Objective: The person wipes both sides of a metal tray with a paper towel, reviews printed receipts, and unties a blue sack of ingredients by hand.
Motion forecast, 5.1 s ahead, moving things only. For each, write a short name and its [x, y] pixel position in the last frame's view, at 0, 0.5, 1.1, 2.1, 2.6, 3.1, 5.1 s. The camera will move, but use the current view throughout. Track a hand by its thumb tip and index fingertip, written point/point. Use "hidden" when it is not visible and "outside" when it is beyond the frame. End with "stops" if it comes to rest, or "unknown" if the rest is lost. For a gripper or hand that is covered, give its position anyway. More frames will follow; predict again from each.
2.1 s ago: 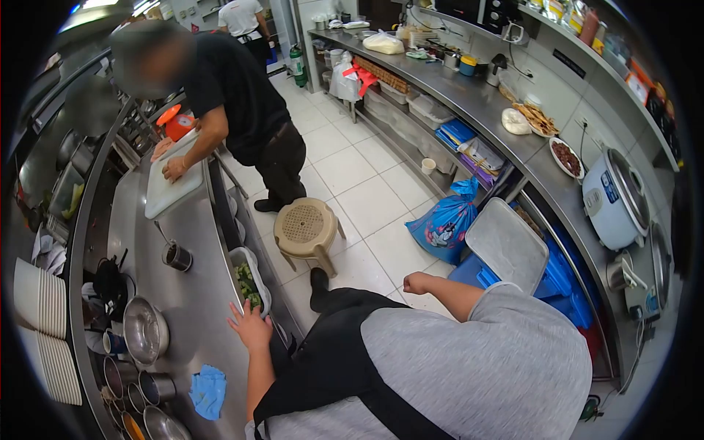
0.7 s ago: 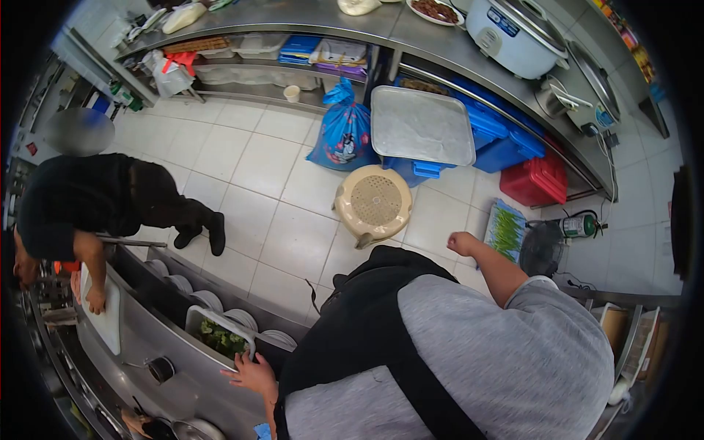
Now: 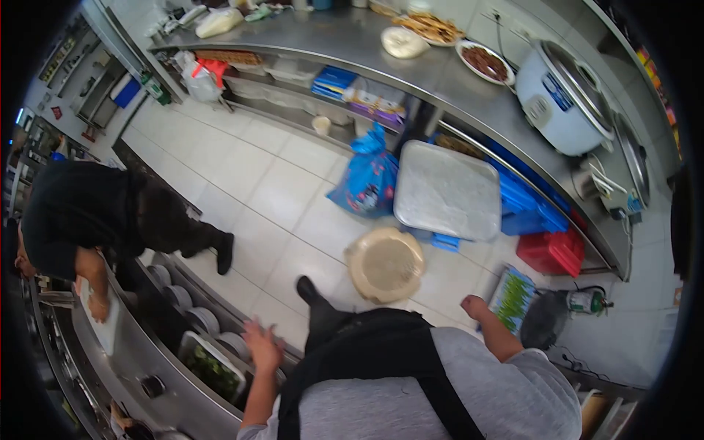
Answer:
steel mixing bowl: hidden [195, 19] [195, 19] [201, 18] [225, 11] [355, 45] hidden
left hand: [280, 344]/[272, 329] [205, 286]/[203, 278] [193, 159]/[195, 156] [199, 24]/[203, 27] [227, 19]/[227, 21] [339, 44]/[343, 45] [380, 74]/[379, 66]
right hand: [461, 304]/[464, 306] [394, 256]/[400, 257] [288, 109]/[291, 109] [244, 71]/[256, 58] [221, 228]/[224, 237] [283, 240]/[291, 246] [500, 207]/[507, 196]

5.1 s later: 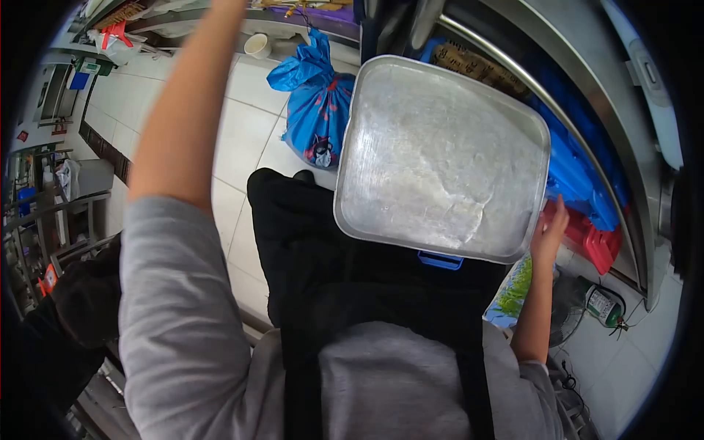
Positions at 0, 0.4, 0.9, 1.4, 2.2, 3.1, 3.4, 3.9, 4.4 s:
blue printed sack: [316, 108] [316, 110] [313, 110] [303, 113] [313, 118] [287, 214] [313, 235] [326, 246] [332, 253]
left hand: outside [328, 96]/[329, 86] [317, 96]/[319, 96] [345, 111]/[370, 120] [327, 84]/[322, 89] [292, 209]/[295, 214] [338, 234]/[337, 233] [314, 218]/[325, 220] [317, 221]/[332, 215]
right hand: [545, 212]/[561, 196] [551, 59]/[552, 1] [518, 18]/outside [510, 17]/outside [509, 20]/outside [505, 9]/outside [504, 3]/outside outside outside

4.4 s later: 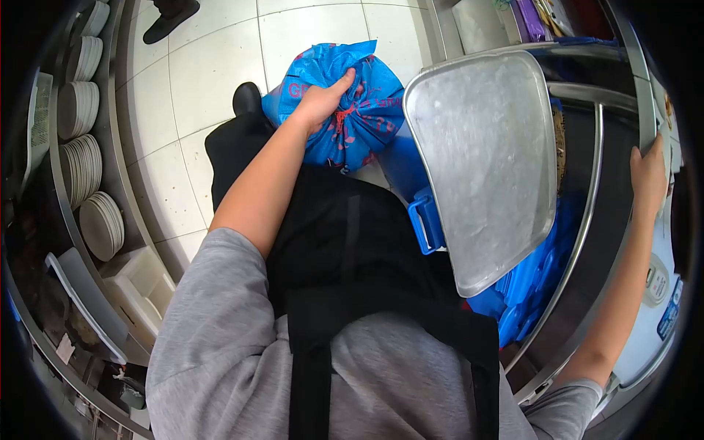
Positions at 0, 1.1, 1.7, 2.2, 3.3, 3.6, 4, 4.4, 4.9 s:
blue printed sack: [336, 108] [306, 115] [312, 101] [318, 113] [319, 159] [325, 153] [335, 160] stops
red string: [344, 114] hidden hidden [362, 136] [328, 185] [348, 188] [341, 217] [351, 217] [344, 214]
left hand: [355, 70]/[360, 86] [369, 143]/[360, 121] [389, 93]/[381, 93] [356, 140]/[347, 103] [299, 177]/[301, 174] [343, 185]/[338, 198] [349, 189]/[348, 196] [359, 250]/[353, 257] [349, 171]/[350, 179]
right hand: [641, 148]/[657, 134] [358, 155]/[355, 137] [367, 137]/[375, 125] [370, 137]/[380, 130] [353, 193]/[353, 192] [362, 204]/[361, 206] [341, 274]/[344, 272] [383, 248]/[376, 248] [351, 245]/[349, 242]

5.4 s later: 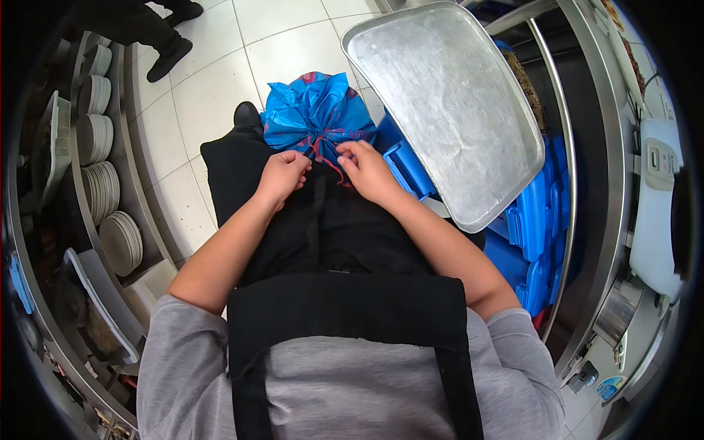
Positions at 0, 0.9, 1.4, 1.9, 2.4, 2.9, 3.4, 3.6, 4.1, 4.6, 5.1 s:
blue printed sack: [318, 117] [318, 117] [317, 113] [316, 112] [319, 117] [320, 114] [318, 111] [317, 109] [329, 98] [327, 121] [330, 109]
red string: [323, 157] [316, 145] [312, 143] [318, 146] [323, 123] [301, 162] [319, 145] [318, 144] [340, 133] [346, 113] [332, 140]
left hand: [309, 158]/[310, 166] [237, 80]/[242, 84] [296, 127]/[298, 126] [304, 95]/[310, 96] [327, 109]/[324, 116] [293, 192]/[295, 191] [266, 129]/[261, 127] [310, 167]/[303, 154] [331, 121]/[345, 102] [339, 103]/[336, 96] [318, 78]/[299, 84]
right hand: [341, 163]/[340, 152] [352, 199]/[350, 196] [319, 147]/[315, 154] [334, 156]/[334, 159] [282, 194]/[267, 168] [338, 164]/[331, 162] [330, 133]/[327, 136] [330, 129]/[328, 134] [341, 123]/[335, 129] [353, 117]/[345, 121] [339, 153]/[338, 149]

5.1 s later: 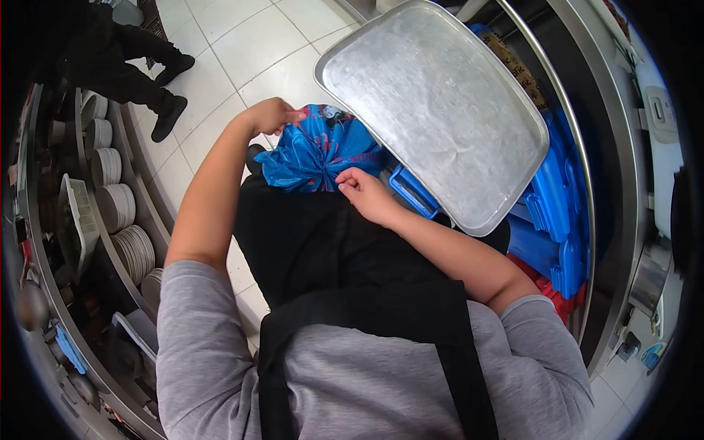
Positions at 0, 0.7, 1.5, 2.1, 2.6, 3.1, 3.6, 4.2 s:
blue printed sack: [321, 151] [314, 168] [314, 168] [314, 168] [314, 168] [314, 168] [314, 168] [334, 158]
red string: [333, 176] [330, 208] [342, 189] [330, 148] [262, 130] [316, 150] [311, 200] hidden
left hand: [303, 120]/[288, 130] [335, 252]/[328, 245] [297, 231]/[295, 228] [250, 118]/[263, 127] [249, 95]/[255, 119] [263, 87]/[271, 96] [393, 237]/[389, 232] [362, 202]/[366, 186]
right hand: [341, 188]/[340, 183] [332, 205]/[323, 192] [356, 215]/[352, 213] [344, 129]/[329, 137] [274, 139]/[269, 141] [327, 151]/[324, 158] [316, 225]/[300, 206] [374, 186]/[373, 148]

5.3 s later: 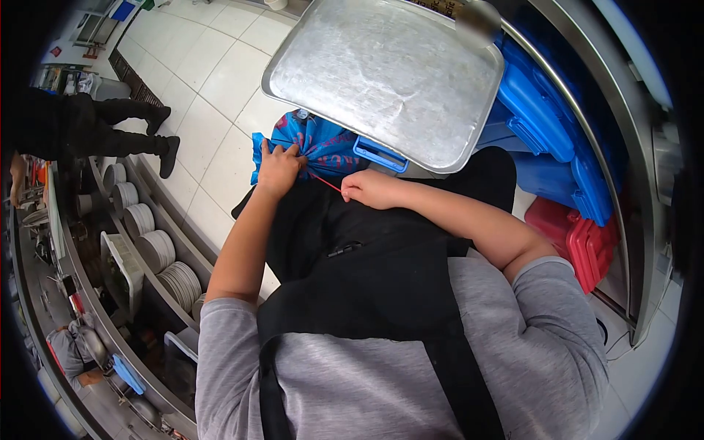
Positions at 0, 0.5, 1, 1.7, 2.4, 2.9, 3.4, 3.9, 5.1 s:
red string: [326, 183] [312, 175] [375, 235] [639, 80] [622, 93] stops
rectangular metal tray: [385, 81] [385, 81] [385, 81] [385, 81] [385, 81] [385, 71] [420, 85] [419, 86] [426, 94]
left hand: [297, 166]/[301, 163] [311, 203]/[302, 210] [354, 357]/[353, 340] [295, 167]/[297, 163] [282, 160]/[278, 159] [270, 173]/[256, 160] [291, 127]/[281, 99] [311, 83]/[319, 85] [365, 125]/[369, 122]
right hand: [345, 195]/[350, 201] [346, 185]/[346, 188] [334, 227]/[338, 228] unknown

